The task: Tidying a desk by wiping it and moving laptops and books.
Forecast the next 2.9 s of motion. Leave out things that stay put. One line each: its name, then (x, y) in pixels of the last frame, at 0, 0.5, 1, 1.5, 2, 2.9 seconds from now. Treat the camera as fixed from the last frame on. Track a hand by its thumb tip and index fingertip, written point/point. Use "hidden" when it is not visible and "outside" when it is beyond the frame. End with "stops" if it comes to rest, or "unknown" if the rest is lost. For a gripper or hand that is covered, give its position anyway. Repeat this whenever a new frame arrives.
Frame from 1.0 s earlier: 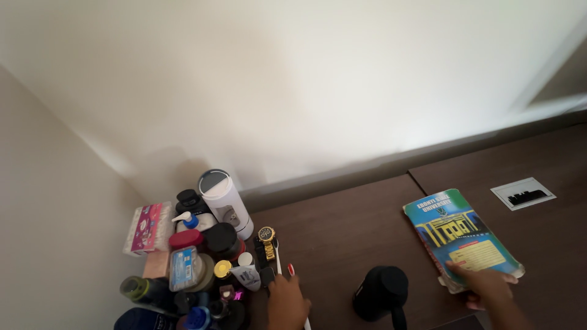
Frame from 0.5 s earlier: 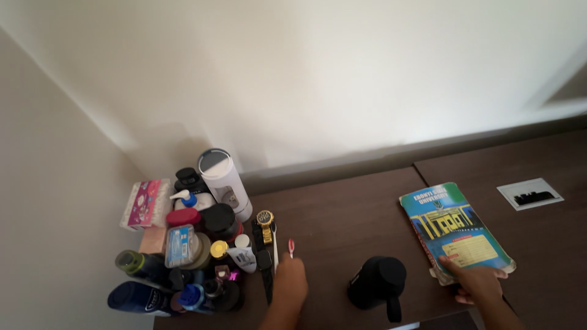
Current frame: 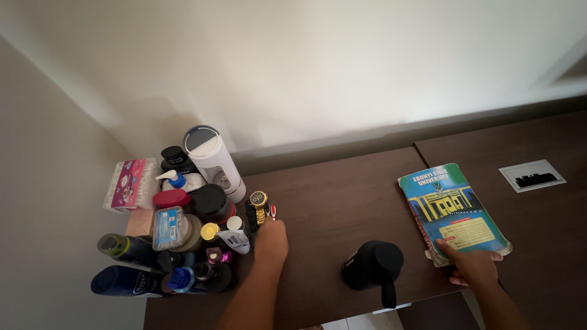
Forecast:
blue and green university notebook: (452, 214) (430, 235) stops
black water bottle: (372, 266) (372, 266) (363, 285) (322, 242) (244, 229) (240, 173)
red and white toothbrush: (274, 238) (278, 243) (263, 259) (263, 259) hidden hidden
left hand: (277, 232)/(279, 232) (288, 232)/(280, 228) (319, 232)/(310, 225) (187, 208)/(185, 202) (286, 273)/(273, 216) (282, 195)/(261, 176)
right hand: (441, 243)/(505, 262) (447, 251)/(486, 258) (367, 297)/(360, 245) (332, 260)/(338, 215) (282, 238)/(299, 183) (447, 249)/(450, 262)

